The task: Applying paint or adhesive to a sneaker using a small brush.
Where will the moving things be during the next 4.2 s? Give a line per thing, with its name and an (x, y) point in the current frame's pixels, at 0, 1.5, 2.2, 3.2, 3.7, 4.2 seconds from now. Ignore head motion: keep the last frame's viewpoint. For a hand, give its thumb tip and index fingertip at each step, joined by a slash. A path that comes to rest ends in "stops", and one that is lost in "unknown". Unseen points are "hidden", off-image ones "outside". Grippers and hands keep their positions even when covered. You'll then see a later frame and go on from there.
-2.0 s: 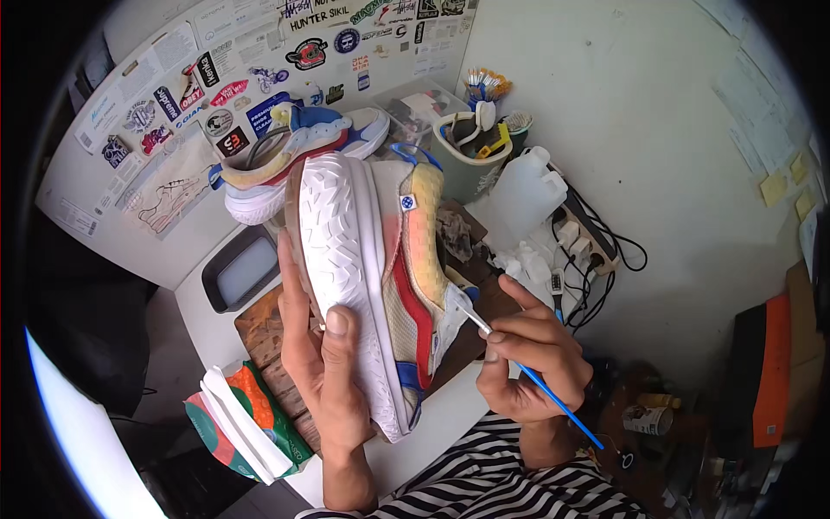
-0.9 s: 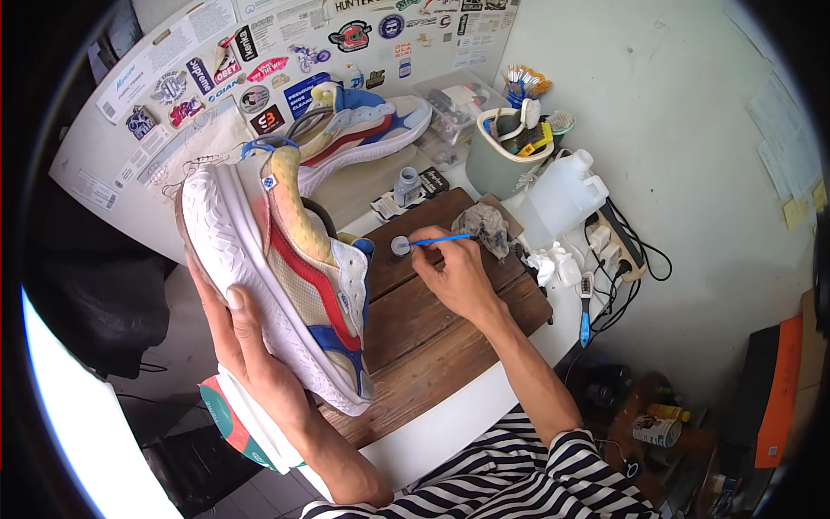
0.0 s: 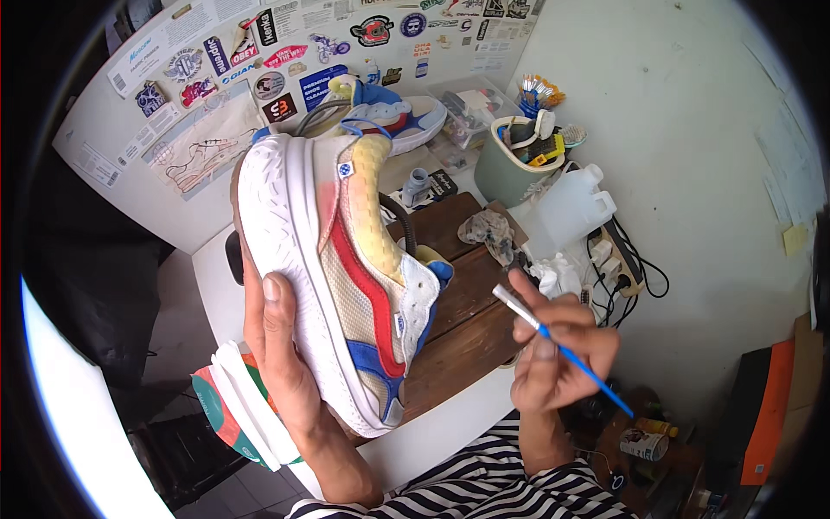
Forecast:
multicolored sneaker with white sole: (340, 275) (380, 277) (382, 279) (389, 278) (394, 279) (397, 280)
small blue paintbrush: (563, 349) (551, 384) (554, 383) (555, 388) (551, 381) (555, 396)
left hand: (261, 280)/(262, 235) (331, 304)/(292, 229) (333, 304)/(291, 225) (345, 301)/(296, 227) (354, 301)/(298, 228) (353, 304)/(298, 225)
right hand: (531, 341)/(561, 322) (511, 354)/(534, 344) (515, 353)/(536, 343) (513, 354)/(532, 344) (514, 352)/(534, 341) (512, 359)/(532, 351)

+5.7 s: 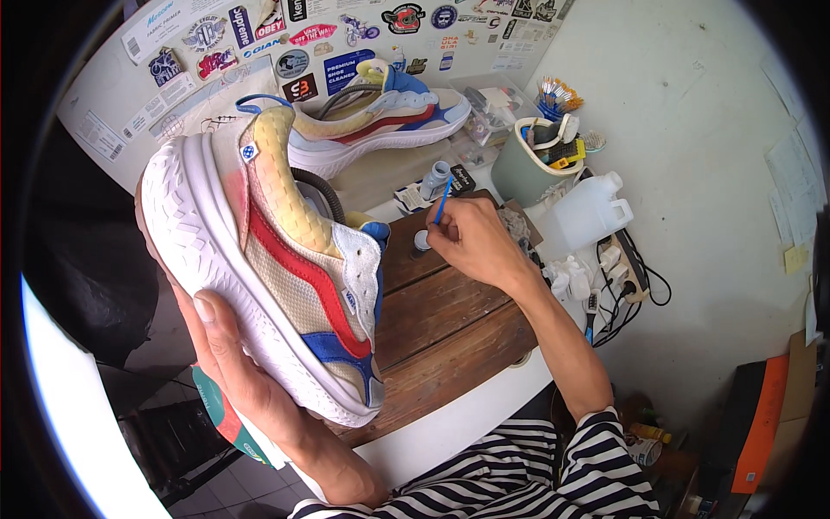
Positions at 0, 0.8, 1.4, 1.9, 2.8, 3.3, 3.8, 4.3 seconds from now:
multicolored sneaker with white sole: (267, 262) (272, 263) (275, 264) (276, 263) (295, 260) (327, 262) (369, 262) (368, 260)
small blue paintbrush: (441, 210) (437, 214) (463, 239) (467, 261) (482, 248) (573, 280) (554, 370) (548, 375)
right hand: (433, 232)/(437, 229) (432, 232)/(436, 229) (450, 247)/(450, 240) (454, 266)/(454, 257) (464, 247)/(466, 245) (555, 275)/(557, 262) (515, 347)/(538, 335) (507, 349)/(530, 337)

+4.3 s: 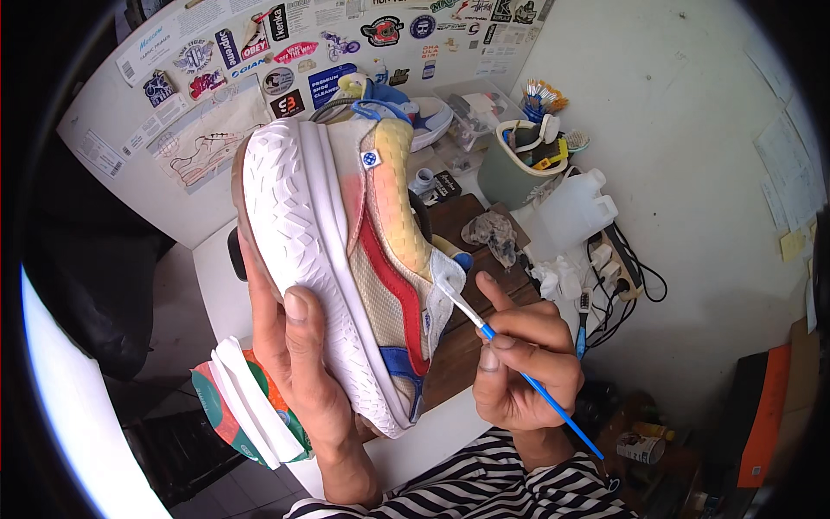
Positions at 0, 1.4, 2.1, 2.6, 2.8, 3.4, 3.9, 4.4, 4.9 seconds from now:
small blue paintbrush: (521, 371) (518, 389) (528, 373) (528, 375) (530, 376) (535, 366) (537, 362) (534, 359) (532, 374)
right hand: (480, 346)/(500, 333) (474, 353)/(491, 343) (486, 339)/(503, 331) (485, 340)/(502, 331) (485, 342)/(498, 329) (494, 334)/(509, 328) (491, 332)/(505, 320) (495, 329)/(509, 322) (482, 342)/(497, 331)

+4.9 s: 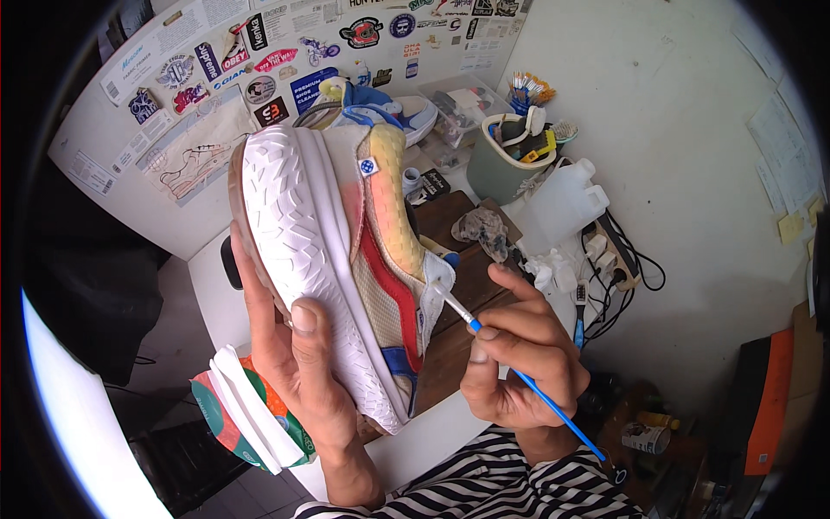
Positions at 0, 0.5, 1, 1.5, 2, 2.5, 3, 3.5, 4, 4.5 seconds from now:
multicolored sneaker with white sole: (341, 269) (344, 272) (355, 272) (355, 274) (357, 273) (357, 272) (339, 271) (420, 306) (433, 334) (428, 339)
small blue paintbrush: (519, 372) (514, 371) (531, 360) (539, 357) (546, 359) (549, 355) (578, 308) (595, 332) (571, 337) (541, 340)
left hand: (299, 296)/(245, 236) (299, 288)/(252, 231) (305, 283)/(266, 225) (302, 285)/(268, 228) (303, 288)/(266, 232) (303, 283)/(268, 230) (258, 306)/(252, 276) (364, 343)/(362, 303) (412, 391)/(397, 337) (417, 394)/(405, 350)
right hand: (468, 342)/(480, 331) (472, 339)/(483, 336) (484, 328)/(493, 317) (491, 318)/(497, 314) (494, 320)/(502, 317) (502, 319)/(508, 313) (559, 309)/(571, 289) (574, 331)/(586, 319) (552, 331)/(559, 321) (506, 327)/(513, 322)

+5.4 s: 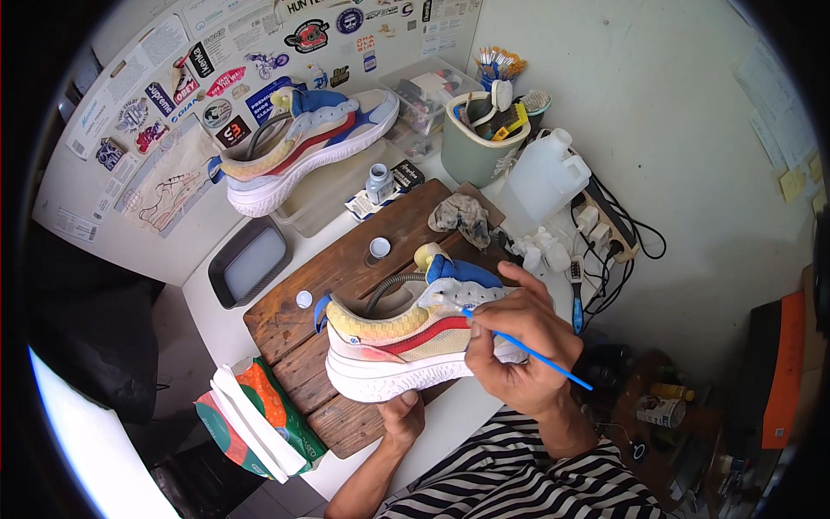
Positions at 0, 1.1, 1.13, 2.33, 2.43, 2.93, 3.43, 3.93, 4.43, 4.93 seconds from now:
multicolored sneaker with white sole: (416, 337) (417, 336) (417, 336) (416, 352) (416, 353) (417, 352) (408, 353) stops
small blue paintbrush: (514, 343) (515, 333) (529, 327) (399, 201) (398, 201) (406, 193) (541, 320) (513, 361) (510, 352) (504, 357)
left hand: (408, 397)/(394, 353) (402, 400)/(387, 342) (401, 401)/(388, 344) (391, 428)/(378, 364) (391, 428)/(378, 364) (392, 427)/(382, 362) (387, 424)/(373, 362) (388, 421)/(371, 356) stops
right hand: (475, 327)/(480, 321) (484, 318)/(490, 307) (488, 313)/(494, 299) (388, 222)/(394, 216) (387, 224)/(394, 217) (394, 212)/(400, 209) (507, 327)/(511, 312) (468, 344)/(469, 337) stops

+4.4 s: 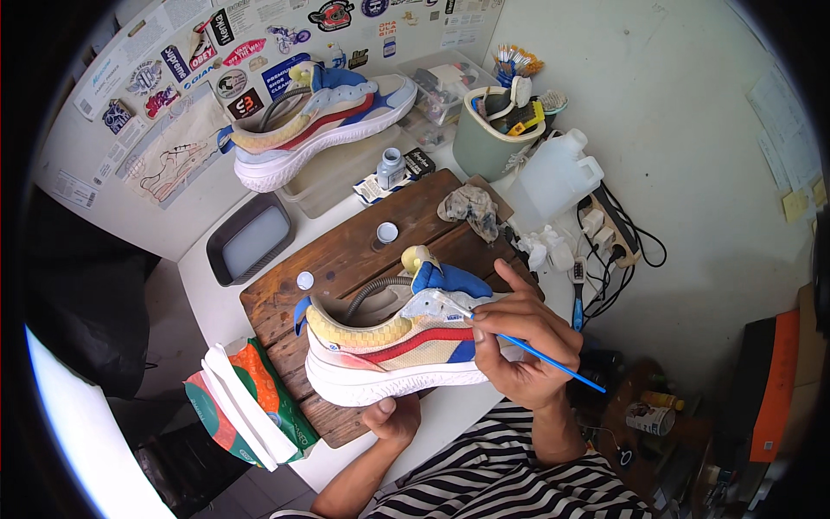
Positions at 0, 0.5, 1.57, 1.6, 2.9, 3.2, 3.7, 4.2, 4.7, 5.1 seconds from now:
multicolored sneaker with white sole: (406, 343) (406, 342) (406, 343) (406, 343) (407, 340) (407, 340) (408, 339) (412, 334) (402, 313) (410, 319)
small blue paintbrush: (520, 344) (515, 348) (525, 343) (524, 344) (515, 350) (518, 351) (524, 344) (513, 201) (584, 211) (556, 261)
right hand: (478, 328)/(481, 323) (474, 329)/(477, 324) (479, 325)/(483, 323) (479, 325)/(482, 323) (471, 328)/(474, 325) (467, 328)/(471, 324) (473, 325)/(476, 322) (500, 211)/(492, 202) (574, 210)/(559, 194) (556, 252)/(545, 226)

